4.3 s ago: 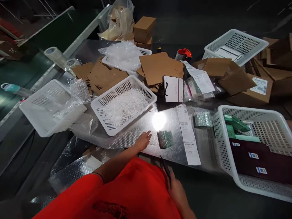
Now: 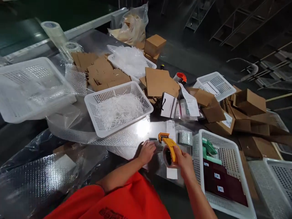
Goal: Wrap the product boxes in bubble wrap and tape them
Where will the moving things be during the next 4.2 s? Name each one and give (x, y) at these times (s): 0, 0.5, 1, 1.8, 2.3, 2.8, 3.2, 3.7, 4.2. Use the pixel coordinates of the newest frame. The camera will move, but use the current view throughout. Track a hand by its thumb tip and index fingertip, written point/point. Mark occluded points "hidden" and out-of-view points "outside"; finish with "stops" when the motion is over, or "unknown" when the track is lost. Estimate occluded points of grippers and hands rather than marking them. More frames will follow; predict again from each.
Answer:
bubble-wrapped green box bundle: (156, 146) (155, 145) (156, 144) (157, 143) (157, 139) (157, 139) (157, 135) (158, 131) (161, 124)
yellow tape dispenser: (168, 150) (163, 150) (163, 151) (164, 164) (161, 156) (163, 147) (165, 140) (160, 151) (164, 139)
left hand: (152, 151)/(157, 151) (152, 151)/(156, 146) (155, 152)/(153, 135) (151, 151)/(156, 138) (149, 147)/(155, 138) (149, 147)/(157, 132) (151, 139)/(157, 127) (153, 135)/(155, 127) (152, 133)/(161, 121)
right hand: (174, 145)/(172, 152) (166, 143)/(169, 152) (166, 145)/(169, 154) (166, 167)/(164, 172) (162, 160)/(159, 163) unknown

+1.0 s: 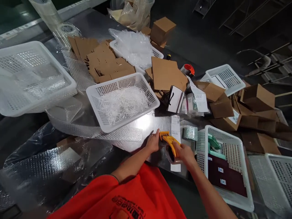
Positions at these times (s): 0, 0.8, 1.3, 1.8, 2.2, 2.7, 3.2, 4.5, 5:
bubble-wrapped green box bundle: (161, 139) (162, 138) (163, 135) (162, 134) (162, 131) (163, 126) (166, 119) (160, 129) (161, 135)
yellow tape dispenser: (171, 147) (171, 160) (168, 152) (170, 143) (173, 136) (167, 147) (171, 135) (167, 150) (166, 154)
left hand: (160, 147)/(158, 130) (156, 146)/(162, 133) (154, 142)/(161, 133) (154, 142)/(162, 128) (156, 134)/(162, 122) (158, 130)/(161, 122) (158, 128)/(167, 117) (155, 136)/(160, 127) (161, 141)/(161, 132)
right hand: (173, 141)/(176, 150) (173, 164)/(170, 167) (169, 156)/(165, 159) unknown

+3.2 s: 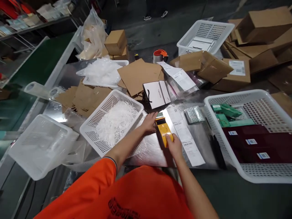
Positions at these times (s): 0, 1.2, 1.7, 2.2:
bubble-wrapped green box bundle: (160, 116) (159, 128) (163, 133) (164, 136)
yellow tape dispenser: (164, 132) (168, 149) (172, 153) (180, 154)
left hand: (156, 128)/(159, 113) (157, 138)/(158, 126) (165, 140)/(163, 130) (169, 142)/(166, 134)
right hand: (166, 134)/(168, 140) (172, 152)/(173, 158) (176, 153)/(176, 159) (185, 153)/(191, 160)

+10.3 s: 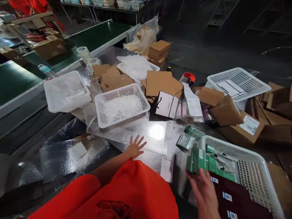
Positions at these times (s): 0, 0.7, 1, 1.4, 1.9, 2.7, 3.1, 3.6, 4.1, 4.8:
bunch of green product boxes: (198, 159) (234, 171) (241, 170) (240, 173) stops
small green product box: hidden hidden hidden (208, 150) (206, 149) (172, 151) (143, 142) (143, 144) (141, 139) (141, 139)
small green product box: hidden hidden hidden hidden hidden (180, 155) (148, 140) (147, 141) (145, 137) (143, 138)
left hand: (144, 151)/(147, 143) (137, 150)/(139, 141) (137, 151)/(138, 141) (137, 151)/(137, 141) (138, 152)/(138, 141) (138, 148)/(139, 139) (132, 147)/(135, 139) stops
right hand: (199, 167)/(199, 165) (234, 176)/(231, 177) (241, 170)/(242, 176) (223, 157)/(225, 153) (212, 155)/(207, 146) (177, 159)/(181, 153) (147, 149)/(144, 144) (141, 145)/(149, 142) (140, 140)/(148, 135) (139, 139)/(148, 135)

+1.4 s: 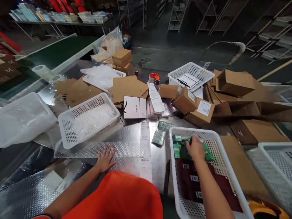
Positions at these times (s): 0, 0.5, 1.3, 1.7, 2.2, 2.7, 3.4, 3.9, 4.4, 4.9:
small green product box: (177, 139) (175, 138) (142, 150) (119, 149) (119, 151) (117, 147) (117, 147) (118, 150) (118, 150) (121, 151)
small green product box: hidden hidden (145, 152) (121, 146) (121, 147) (118, 144) (117, 145) (118, 150) (119, 150) (200, 148)
left hand: (115, 161)/(115, 149) (116, 161)/(116, 149) (115, 157)/(116, 147) (109, 158)/(112, 148) (108, 158)/(112, 148) (107, 159)/(112, 148) (108, 159)/(112, 148) (116, 156)/(117, 140) (117, 159)/(120, 142) (117, 159)/(122, 143)
right hand: (188, 141)/(189, 138) (180, 142)/(176, 135) (144, 156)/(151, 150) (123, 155)/(120, 151) (117, 154)/(125, 147) (115, 148)/(123, 141) (114, 147)/(124, 140) (123, 157)/(127, 150) (121, 159)/(123, 150) (193, 149)/(193, 148)

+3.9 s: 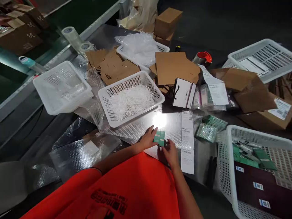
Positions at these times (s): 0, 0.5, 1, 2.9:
small green product box: (157, 137) (157, 138) (159, 139) (165, 140)
small green product box: (162, 139) (163, 140) (275, 159) (263, 158)
left hand: (157, 144)/(157, 128) (157, 147)/(160, 130) (156, 147)/(160, 131) (162, 148)/(165, 131)
right hand: (164, 146)/(166, 140) (164, 148)/(163, 139) (261, 158)/(257, 156) unknown

